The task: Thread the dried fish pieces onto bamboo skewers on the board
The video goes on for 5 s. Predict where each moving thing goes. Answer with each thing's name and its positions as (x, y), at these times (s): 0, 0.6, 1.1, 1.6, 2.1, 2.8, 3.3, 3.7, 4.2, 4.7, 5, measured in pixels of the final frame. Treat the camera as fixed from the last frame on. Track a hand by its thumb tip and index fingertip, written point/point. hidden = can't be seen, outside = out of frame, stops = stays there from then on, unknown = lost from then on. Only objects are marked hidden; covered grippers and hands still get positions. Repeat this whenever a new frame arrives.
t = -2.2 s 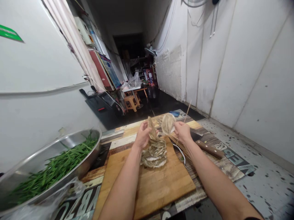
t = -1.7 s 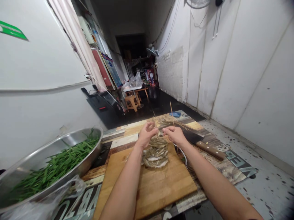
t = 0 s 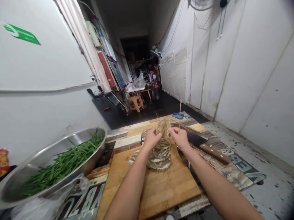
bamboo skewer: (180, 124) (188, 124) (181, 128) (175, 131) (169, 135) (167, 136) (168, 133) (172, 127) (163, 134) (155, 151) (153, 151)
flat dried fish piece: (160, 128) (149, 128) (140, 156) (141, 155) (140, 150) (150, 147) (154, 134) (167, 143) (142, 130) (133, 132) (132, 130)
flat dried fish piece: (165, 127) (171, 123) (157, 141) hidden hidden hidden hidden hidden hidden hidden hidden
left hand: (163, 135)/(163, 132) (151, 131)/(151, 134) (142, 138)/(139, 137) unknown
right hand: (170, 129)/(168, 130) (177, 123)/(177, 126) (161, 143)/(162, 144) (161, 155)/(159, 143) (159, 143)/(156, 144) (156, 149)/(160, 148) (158, 139)/(160, 143) (162, 137)/(160, 133) (158, 138)/(159, 137) (152, 152)/(151, 155) (154, 153)/(148, 151)

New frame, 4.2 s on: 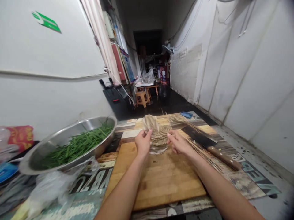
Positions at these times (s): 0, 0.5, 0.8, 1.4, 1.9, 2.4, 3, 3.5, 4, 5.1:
bamboo skewer: (172, 130) (162, 146) (160, 145) (161, 145) (162, 146) (163, 146) (171, 155) (166, 146) (163, 140) hidden
flat dried fish piece: (151, 124) (141, 125) (140, 123) (141, 123) (145, 124) (150, 125) (149, 125) (151, 126) (150, 129) (154, 133)
left hand: (152, 130)/(151, 134) (144, 128)/(142, 128) (143, 128)/(141, 127) (143, 128)/(142, 128) (145, 129)/(145, 129) (149, 130)/(149, 129) (151, 130)/(149, 132) (150, 129)/(149, 130) (149, 129)/(149, 129) (151, 132)/(150, 132)
right hand: (167, 134)/(167, 133) (159, 146)/(158, 149) (161, 147)/(155, 145) (162, 146)/(156, 143) (163, 147)/(157, 144) (163, 147)/(157, 144) (162, 144)/(158, 145) (161, 145)/(159, 143) (163, 142)/(158, 139) unknown

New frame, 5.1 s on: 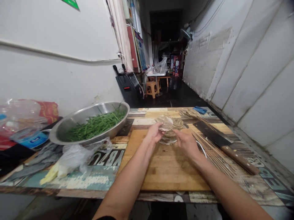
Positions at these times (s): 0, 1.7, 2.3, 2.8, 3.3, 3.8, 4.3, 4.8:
flat dried fish piece: (165, 124) (166, 126) (166, 126) (168, 127) (169, 128) (167, 126) (169, 126) (173, 127)
left hand: (163, 123)/(162, 122) (164, 124)/(165, 121) (165, 124)/(165, 123) (168, 126)/(167, 125) (169, 123)/(167, 124) (165, 122)/(162, 122) (166, 122)/(165, 122) (170, 121)/(168, 123)

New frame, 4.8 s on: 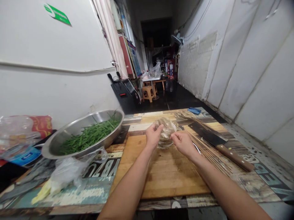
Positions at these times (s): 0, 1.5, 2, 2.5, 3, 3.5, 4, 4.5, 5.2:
flat dried fish piece: (166, 130) (164, 126) (160, 130) (161, 130) (161, 129) (160, 129) stops
left hand: (163, 125)/(162, 127) (168, 126)/(167, 130) (154, 121)/(153, 124) (156, 124)/(155, 124) (154, 122)/(155, 122) (154, 121)/(154, 121) (154, 120)/(152, 121) (155, 120)/(153, 122) (151, 119)/(151, 121)
right hand: (172, 136)/(170, 142) (170, 137)/(169, 141) (168, 139)/(166, 143) (170, 138)/(171, 143) (169, 137)/(167, 141) (169, 137)/(166, 141) (167, 136)/(165, 140) stops

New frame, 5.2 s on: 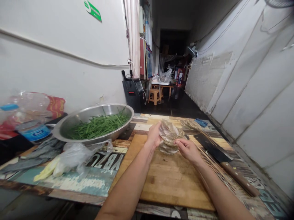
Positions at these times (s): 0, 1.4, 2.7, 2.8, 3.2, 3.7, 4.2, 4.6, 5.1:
bamboo skewer: (176, 142) (173, 147) (173, 150) (173, 148) (177, 141) (176, 144) (176, 145) (176, 145) (176, 147)
left hand: (163, 122)/(162, 124) (164, 125)/(163, 128) (165, 127)/(164, 130) (165, 126)/(164, 130) (160, 121)/(163, 125) (164, 126)/(163, 125) (164, 126)/(162, 127) (164, 128)/(164, 128) (165, 131)/(166, 132)
right hand: (176, 141)/(173, 145) (172, 144)/(173, 150) (172, 145)/(173, 150) (172, 145)/(174, 152) (177, 143)/(175, 145) (176, 145)/(173, 146) (177, 144)/(173, 148) (177, 145)/(175, 151) (176, 147)/(175, 153)

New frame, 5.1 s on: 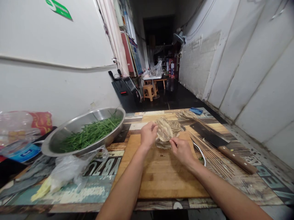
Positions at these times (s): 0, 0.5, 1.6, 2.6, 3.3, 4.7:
bamboo skewer: (171, 141) (172, 141) (165, 138) (166, 142) (167, 157) (162, 141)
flat dried fish piece: (164, 131) (165, 131) (158, 128) (158, 129) (155, 153) (157, 129)
left hand: (158, 127)/(159, 128) (158, 127)/(159, 129) (154, 118)/(155, 118) (154, 124)/(154, 124) (155, 162)/(158, 145) (151, 122)/(154, 121)
right hand: (171, 140)/(170, 147) (171, 140)/(171, 147) (167, 139)/(165, 141) (165, 141)/(165, 145) (175, 162)/(170, 160) (164, 141)/(160, 143)

